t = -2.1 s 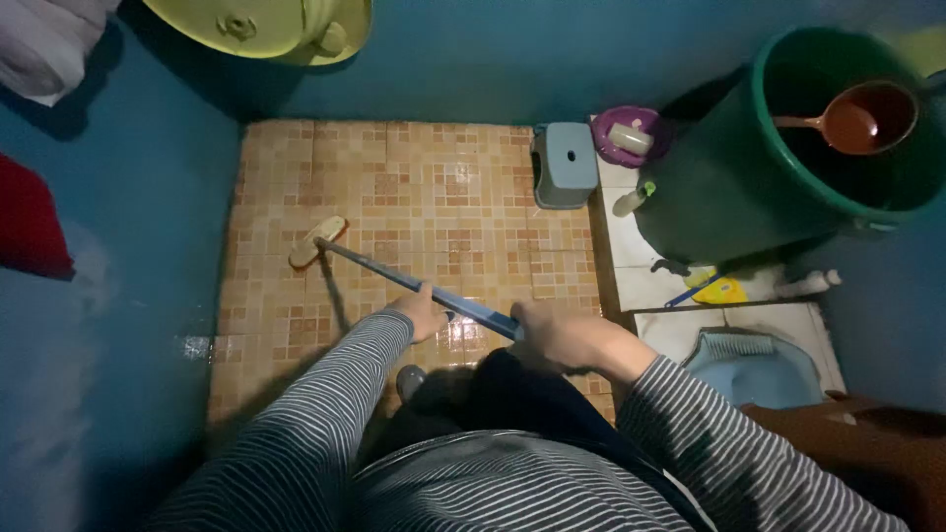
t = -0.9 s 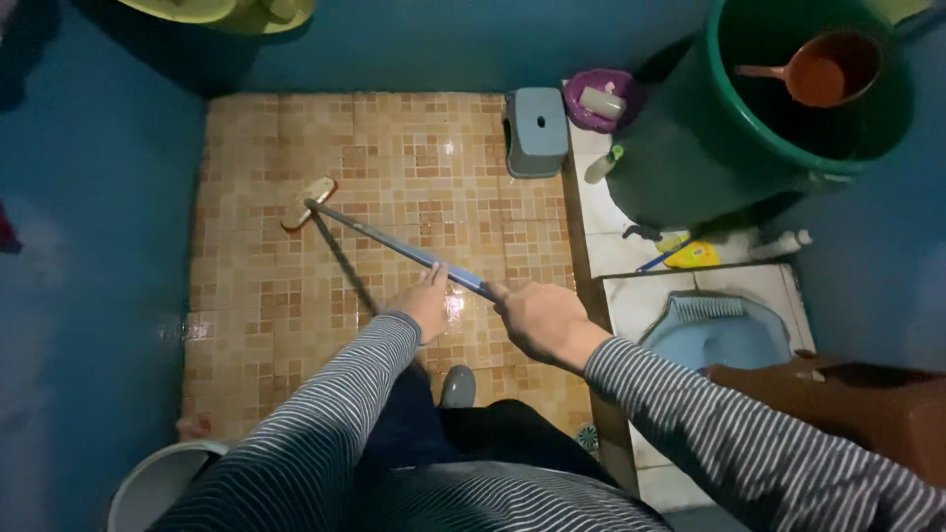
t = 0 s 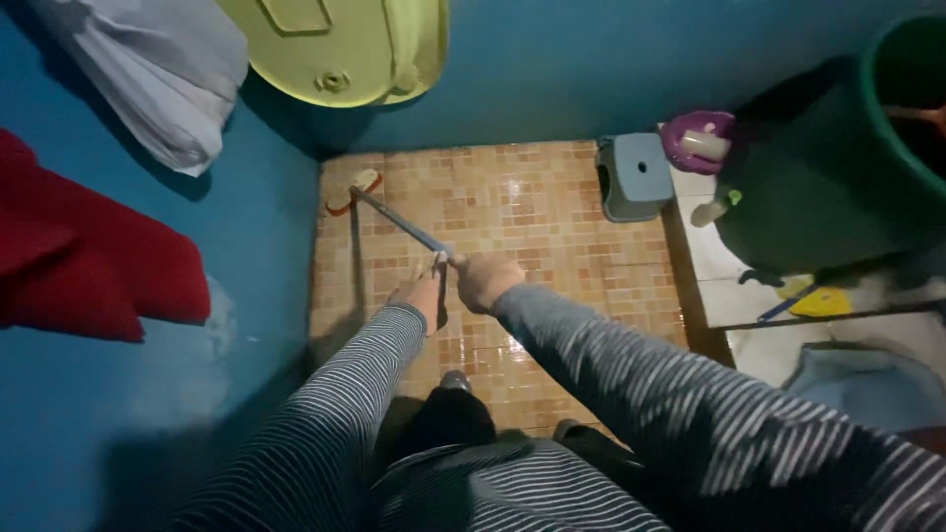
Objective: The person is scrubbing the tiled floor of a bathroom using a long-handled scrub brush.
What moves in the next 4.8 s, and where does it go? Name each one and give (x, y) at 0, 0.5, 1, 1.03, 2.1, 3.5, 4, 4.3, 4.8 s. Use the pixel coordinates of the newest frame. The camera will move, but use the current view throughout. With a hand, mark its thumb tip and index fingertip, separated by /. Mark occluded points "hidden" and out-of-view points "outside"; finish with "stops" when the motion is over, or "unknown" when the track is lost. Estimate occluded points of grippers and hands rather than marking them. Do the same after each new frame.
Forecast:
long-handled scrub brush with blue pole: (402, 223) (409, 234) (493, 297) (497, 300) (430, 242) (394, 290) (329, 303) (287, 280) (278, 240)
left hand: (436, 308)/(439, 252) (442, 314)/(456, 256) (550, 383)/(546, 325) (554, 386)/(551, 328) (478, 331)/(477, 275) (415, 386)/(436, 308) (351, 384)/(362, 316) (305, 341)/(315, 289) (288, 296)/(291, 258)
right hand: (466, 279)/(449, 258) (491, 291)/(478, 273) (603, 373)/(580, 351) (611, 379)/(586, 354) (519, 316)/(522, 305) (465, 369)/(476, 375) (368, 389)/(388, 399) (301, 400)/(307, 386) (298, 338)/(293, 323)

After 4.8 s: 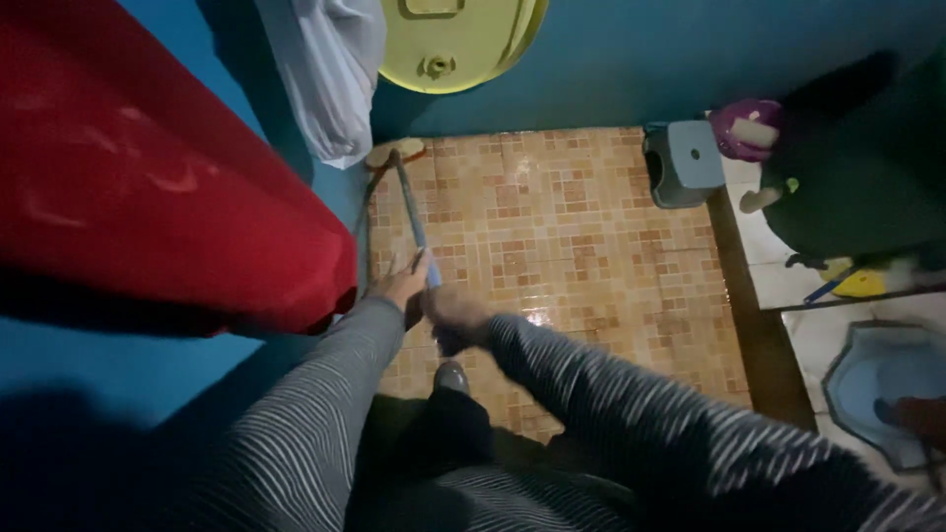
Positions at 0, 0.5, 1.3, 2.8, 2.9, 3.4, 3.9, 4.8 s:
long-handled scrub brush with blue pole: (417, 229) (440, 223) (477, 263) (499, 272) (488, 251) (512, 269) (471, 233) (464, 237)
left hand: (424, 285)/(425, 247) (439, 331)/(465, 256) (488, 343)/(480, 338) (485, 332)/(496, 284) (478, 327)/(488, 278) (479, 306)/(487, 265) (476, 319)/(483, 269) (474, 322)/(479, 272)
right hand: (441, 328)/(436, 313) (471, 292)/(477, 314) (541, 359)/(546, 376) (578, 358)/(596, 386) (551, 331)/(568, 357) (606, 360)/(620, 388) (520, 308)/(536, 339) (509, 314)/(525, 344)

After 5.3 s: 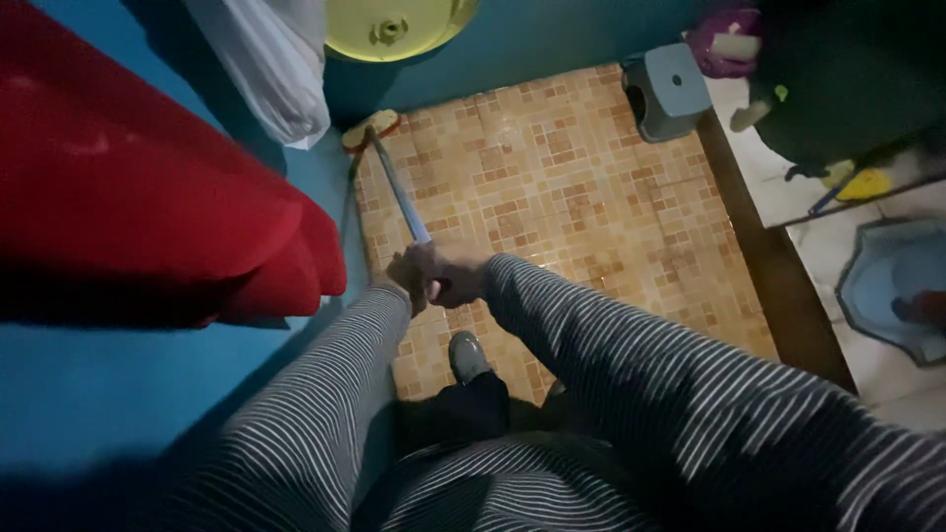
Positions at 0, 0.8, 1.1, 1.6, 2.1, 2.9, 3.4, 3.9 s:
long-handled scrub brush with blue pole: (402, 199) (509, 239) (456, 196) (512, 229) (523, 221) (634, 276) (548, 206) (472, 141)
left hand: (427, 285)/(430, 261) (463, 293)/(468, 250) (458, 283)/(465, 226) (459, 278)/(467, 231) (537, 270)/(559, 227) (657, 331)/(666, 302) (573, 259)/(571, 240) (495, 190)/(490, 178)
right hand: (431, 289)/(435, 282) (614, 314)/(640, 339) (526, 262)/(550, 292) (628, 305)/(659, 334) (628, 315)/(647, 308) (797, 386)/(819, 384) (650, 281)/(670, 277) (553, 190)/(573, 193)

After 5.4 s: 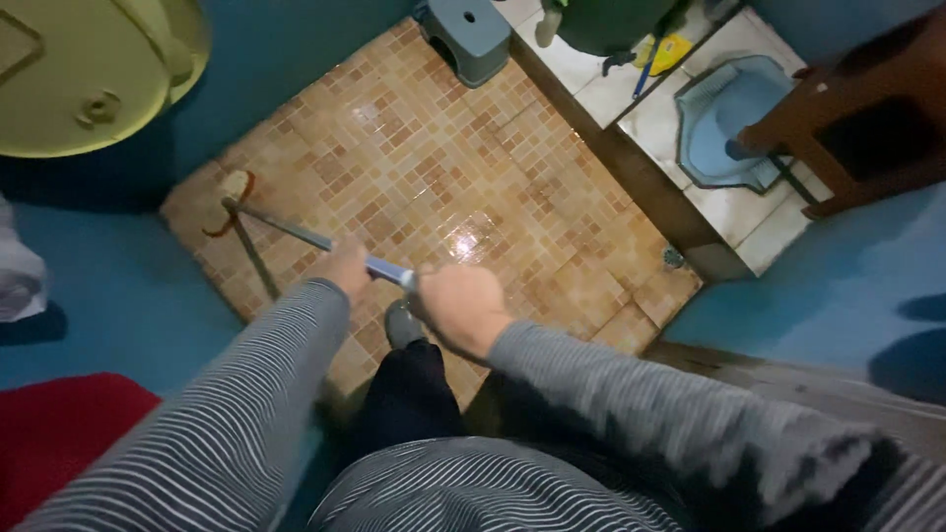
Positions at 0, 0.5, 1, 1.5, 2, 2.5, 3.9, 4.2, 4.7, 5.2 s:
long-handled scrub brush with blue pole: (312, 238) (303, 234) (427, 248) (265, 191) (369, 246) (319, 214) (472, 303) (489, 320) (388, 220) (341, 153)
left hand: (370, 272)/(363, 261) (358, 281)/(350, 254) (510, 309)/(481, 275) (324, 240)/(318, 216) (433, 302)/(432, 277) (369, 273)/(368, 250) (506, 360)/(506, 347) (522, 368)/(517, 360) (419, 276)/(418, 265) (383, 212)/(376, 194)
right hand: (421, 297)/(437, 294) (423, 297)/(430, 289) (560, 343)/(579, 310) (356, 252)/(372, 257) (506, 352)/(511, 324) (407, 320)/(431, 321) (571, 405)/(587, 435) (603, 432)/(602, 468) (461, 289)/(473, 327) (403, 199)/(419, 231)

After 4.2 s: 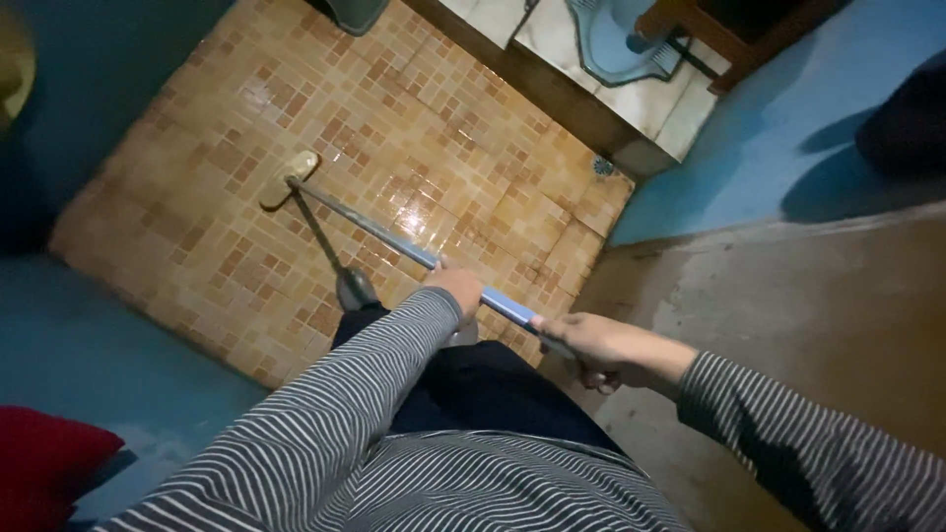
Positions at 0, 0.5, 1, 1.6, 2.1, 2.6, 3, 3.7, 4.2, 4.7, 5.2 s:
long-handled scrub brush with blue pole: (412, 251) (274, 173) (198, 111) (366, 195) (399, 208) (227, 112) (204, 107) (404, 190) (395, 161) (230, 53) (255, 61)
left hand: (465, 295)/(461, 290) (334, 229)/(331, 219) (277, 172)/(264, 155) (433, 250)/(423, 240) (474, 261)/(457, 227) (318, 173)/(308, 163) (299, 173)/(286, 156) (483, 249)/(466, 212) (460, 214)/(457, 197) (310, 104)/(306, 117) (328, 107)/(321, 139)
right hand: (535, 317)/(544, 353) (363, 219)/(388, 255) (274, 139)/(303, 170) (486, 251)/(521, 279) (531, 269)/(564, 278) (331, 155)/(363, 169) (300, 155)/(335, 162) (529, 260)/(558, 265) (511, 221)/(542, 231) (322, 102)/(343, 117) (350, 106)/(374, 120)

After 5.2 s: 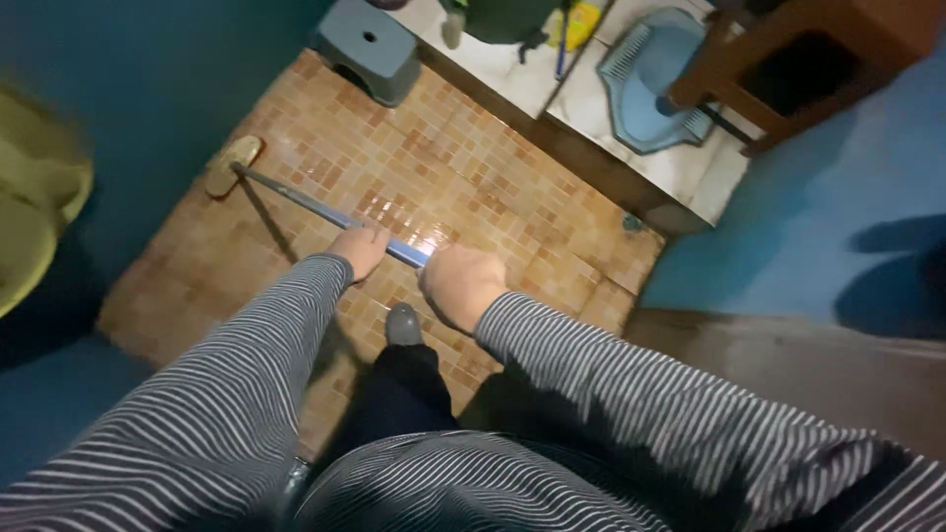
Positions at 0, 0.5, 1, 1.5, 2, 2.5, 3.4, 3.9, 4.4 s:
long-handled scrub brush with blue pole: (325, 211) (492, 273) (499, 268) (372, 197) (320, 169) (406, 198) (489, 216) (376, 128) (363, 109)
left hand: (385, 231)/(377, 257) (558, 301)/(543, 299) (554, 289)/(547, 286) (427, 210)/(414, 224) (384, 191)/(374, 209) (463, 225)/(452, 231) (528, 249)/(523, 243) (427, 162)/(418, 175) (416, 167)/(411, 164)
right hand: (425, 271)/(445, 276) (629, 356)/(652, 357) (644, 339)/(665, 342) (483, 262)/(491, 263) (424, 230)/(437, 234) (519, 255)/(540, 266) (620, 278)/(636, 285) (485, 189)/(496, 198) (464, 157)/(484, 173)

